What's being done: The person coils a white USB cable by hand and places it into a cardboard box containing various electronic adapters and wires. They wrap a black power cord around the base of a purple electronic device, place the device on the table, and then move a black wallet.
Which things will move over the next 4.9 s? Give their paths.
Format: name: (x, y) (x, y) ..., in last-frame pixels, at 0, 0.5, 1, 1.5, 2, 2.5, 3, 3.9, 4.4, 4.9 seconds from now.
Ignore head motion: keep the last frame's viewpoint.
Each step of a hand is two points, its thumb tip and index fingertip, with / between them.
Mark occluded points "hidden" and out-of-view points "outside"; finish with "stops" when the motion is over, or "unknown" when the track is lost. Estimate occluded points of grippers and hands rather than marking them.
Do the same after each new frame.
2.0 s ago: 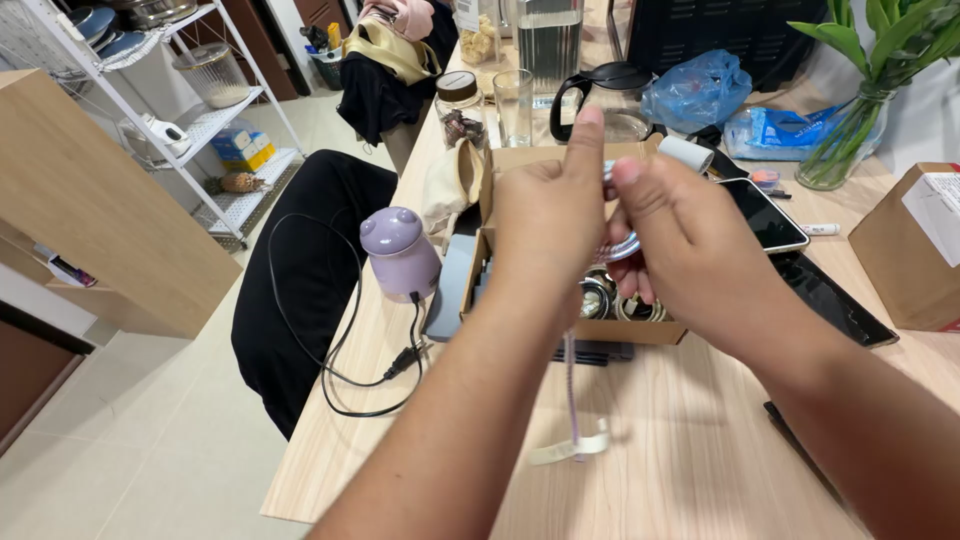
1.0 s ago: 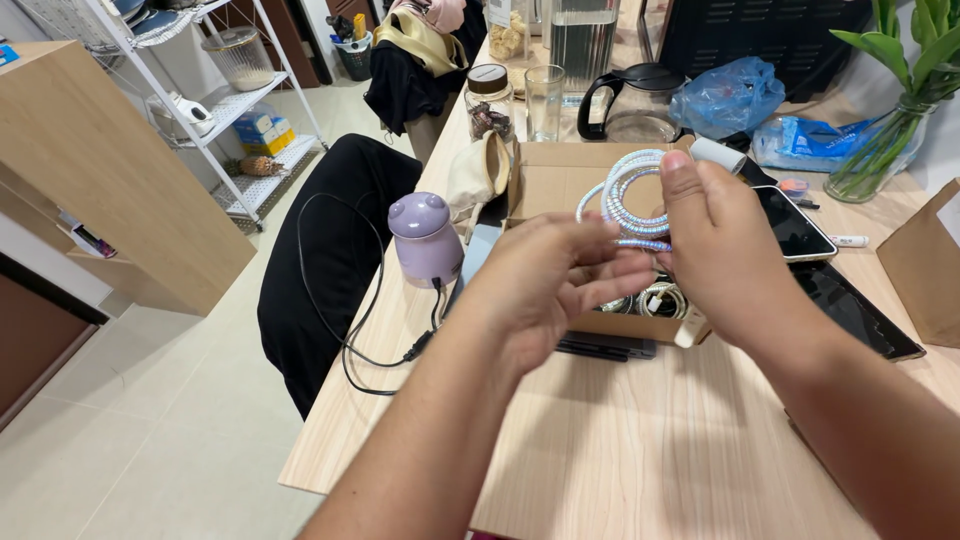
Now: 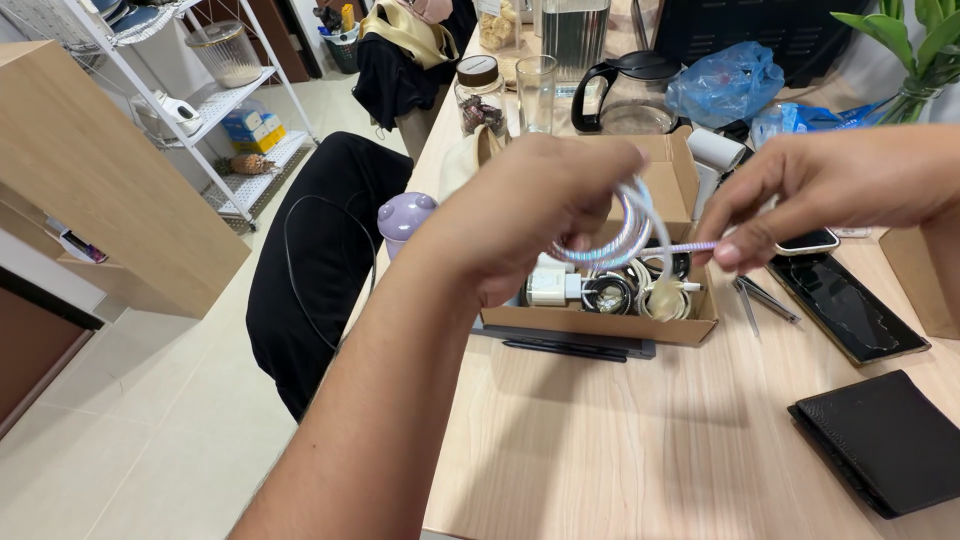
white braided USB cable: (607, 228) (611, 232) (595, 207) (609, 226) (614, 182) (641, 162) (636, 173) (626, 176) (634, 182) (625, 200)
left hand: (641, 152)/(614, 198) (580, 152)/(598, 211) (524, 146)/(583, 176) (628, 124)/(570, 62) (604, 126)/(589, 139) (571, 125)/(572, 116) (571, 149)/(576, 134) (587, 172)/(593, 176) (576, 148)/(596, 169) (601, 159)/(615, 176)
right hand: (729, 257)/(714, 257) (645, 134)/(609, 143) (589, 192)/(571, 140) (614, 210)/(577, 176) (622, 137)/(585, 151) (664, 112)/(628, 123) (658, 123)/(619, 132) (643, 134)/(607, 133) (645, 140)/(618, 155) (635, 157)/(607, 169)

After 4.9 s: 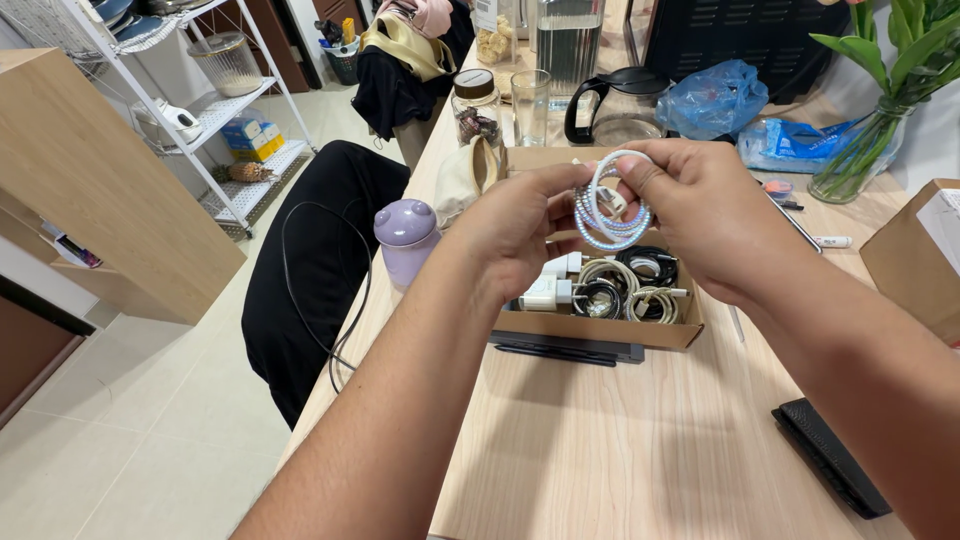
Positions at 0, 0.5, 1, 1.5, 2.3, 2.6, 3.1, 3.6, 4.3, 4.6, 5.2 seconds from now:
white braided USB cable: (614, 201) (614, 189) (635, 162) (658, 162) (626, 181) (607, 191) (592, 168) (613, 156) (628, 173) (631, 161) (672, 162)
left hand: (591, 161)/(604, 178) (623, 222)/(590, 141) (648, 183)/(629, 102) (682, 131)/(671, 97) (580, 128)/(611, 138) (579, 121)/(607, 135) (576, 114)/(596, 139) (586, 99)/(604, 118) (616, 114)/(636, 119) (606, 105)/(625, 124) (653, 116)/(658, 130)
right hand: (623, 159)/(596, 171) (623, 152)/(599, 164) (653, 116)/(626, 120) (682, 103)/(646, 105) (650, 130)/(617, 114) (635, 157)/(585, 100) (650, 175)/(624, 56) (619, 214)/(605, 181) (667, 169)/(677, 149) (647, 175)/(670, 131) (655, 176)/(681, 174)

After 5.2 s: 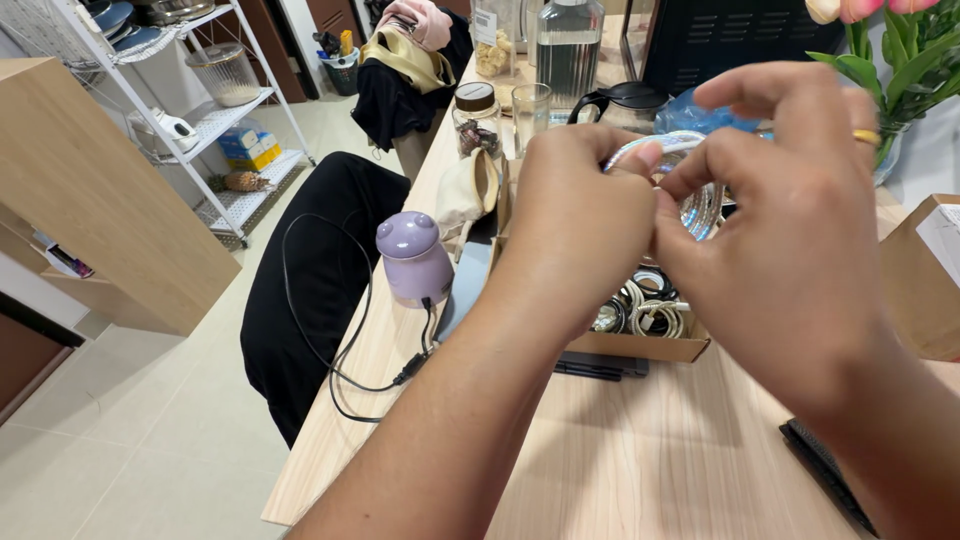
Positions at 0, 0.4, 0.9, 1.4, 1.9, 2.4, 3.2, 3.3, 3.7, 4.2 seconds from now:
white braided USB cable: (678, 186) (662, 205) (655, 225) (643, 260) (632, 263) (655, 260) (680, 246) (678, 244) (683, 259) (691, 250)
left hand: (660, 142)/(663, 155) (668, 160)/(660, 160) (703, 215)/(678, 174) (626, 264)/(653, 201) (638, 250)/(627, 200) (656, 238)/(669, 208) (682, 236)/(698, 201) (680, 231)/(698, 195) (682, 243)/(710, 196) (682, 235)/(714, 186)
right hand: (661, 198)/(687, 197) (672, 193)/(692, 167) (685, 183)/(693, 165) (684, 202)/(696, 189) (696, 242)/(706, 238) (736, 200)/(706, 202) (744, 164)/(730, 169) (738, 164)/(726, 182) (745, 162)/(730, 178) (763, 150)/(735, 166)

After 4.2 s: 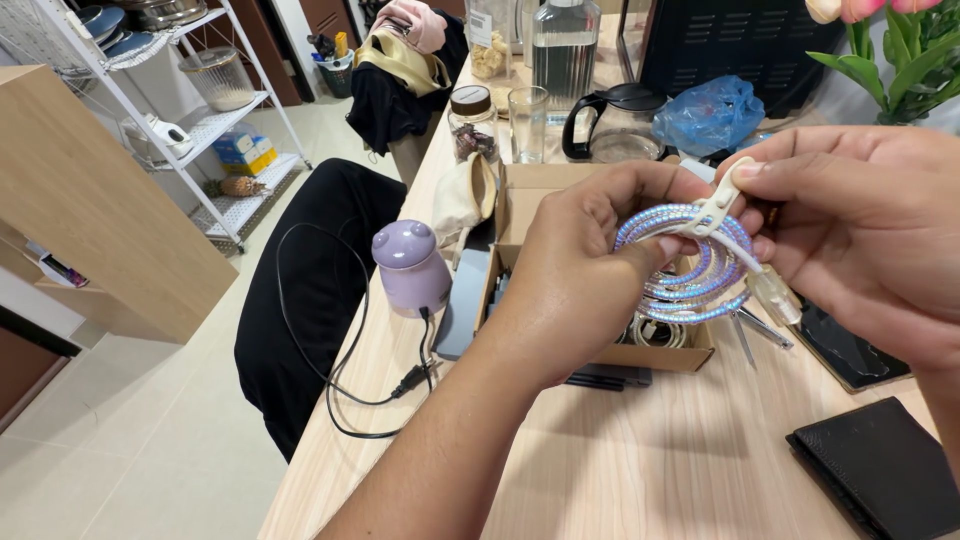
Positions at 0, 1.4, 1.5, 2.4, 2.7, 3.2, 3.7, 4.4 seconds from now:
white braided USB cable: (682, 262) (638, 382) (650, 380) (649, 338) (647, 336) (607, 332) (613, 336) (597, 333)
white charger with cartoon print: hidden (550, 328) (550, 328) (577, 361) (578, 371) (561, 375) stops
left hand: (672, 248)/(704, 198) (602, 359)/(606, 357) (611, 365)/(615, 359) (543, 354)/(569, 338) (562, 386)/(567, 353) (575, 336)/(572, 305) (603, 355)/(606, 301) (578, 311)/(552, 259)
right hand: (753, 159)/(725, 175) (671, 365)/(652, 358) (680, 367)/(667, 355) (667, 331)/(669, 317) (662, 328)/(663, 314) (619, 323)/(619, 307) (636, 346)/(642, 326) (714, 363)/(747, 323)

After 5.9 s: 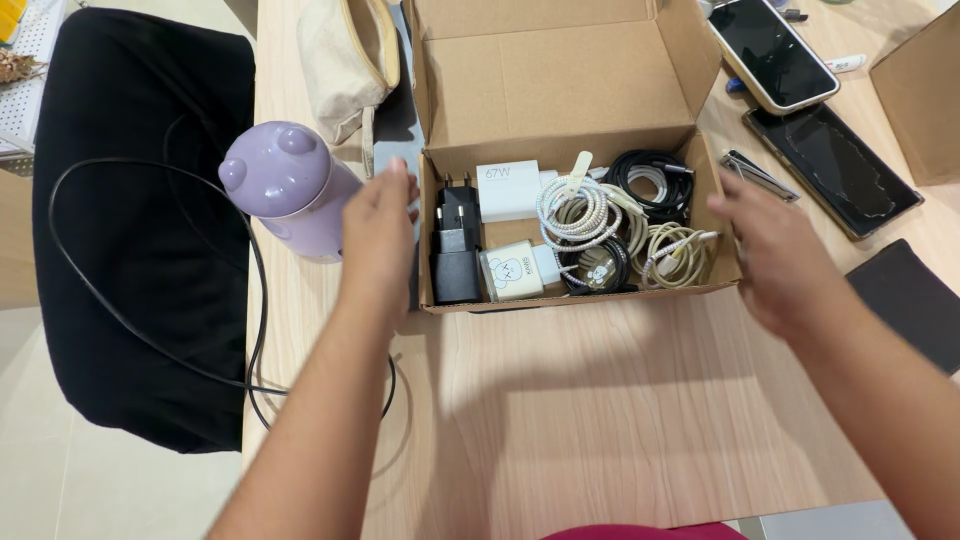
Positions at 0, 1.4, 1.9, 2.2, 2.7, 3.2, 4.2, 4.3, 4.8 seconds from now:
open cardboard box of chargers: (570, 206) (528, 222) stops
purple electronic device: (291, 187) (278, 208) (237, 214) (189, 191) (278, 108) (131, 260) (40, 311) outside (224, 128)
black power cord: (252, 375) (252, 375) (252, 375) (252, 375) (147, 263) (317, 209) (222, 223) (353, 87) (112, 210)
left hand: (395, 164)/(421, 178) (321, 210)/(181, 162) (306, 247)/(211, 172) (305, 250)/(191, 120) (306, 255)/(277, 245) (174, 68)/(217, 64) outside/(57, 1) (89, 32)/(164, 69) (168, 308)/(109, 286)
right hand: (719, 191)/(700, 173) (475, 187)/(462, 125) (280, 254)/(288, 132) (245, 235)/(213, 116) (307, 126)/outside (218, 206)/(221, 65) unknown

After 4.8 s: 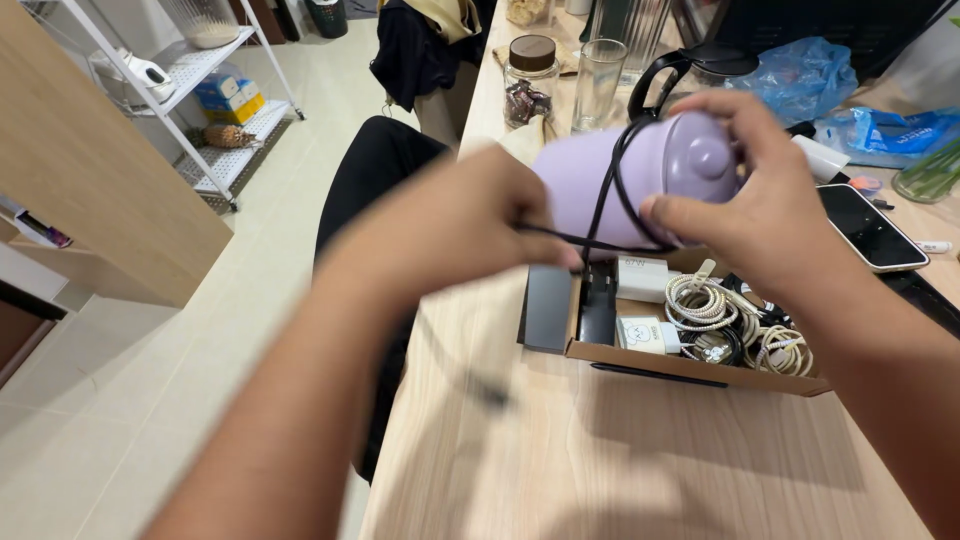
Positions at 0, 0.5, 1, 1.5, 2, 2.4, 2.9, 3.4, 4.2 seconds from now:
purple electronic device: (638, 183) (616, 236) (574, 245) (489, 340) (475, 328) (469, 330) (476, 325) (476, 336) (485, 344)
black power cord: (612, 202) (684, 222) (566, 244) (515, 348) (503, 358) (487, 367) (501, 367) stops
left hand: (566, 266)/(517, 249) (515, 192)/(535, 201) (506, 348)/(524, 347) (419, 357)/(431, 345) (463, 384)/(430, 304) (487, 380)/(443, 307) (481, 384)/(451, 298) (468, 396)/(464, 300) (435, 349)/(445, 342)
right hand: (657, 216)/(681, 120) (718, 194)/(630, 148) (586, 276)/(606, 174) (489, 354)/(494, 280) (463, 349)/(471, 282) (444, 364)/(481, 264) (491, 384)/(490, 255) (479, 399)/(485, 280) (515, 409)/(542, 331)

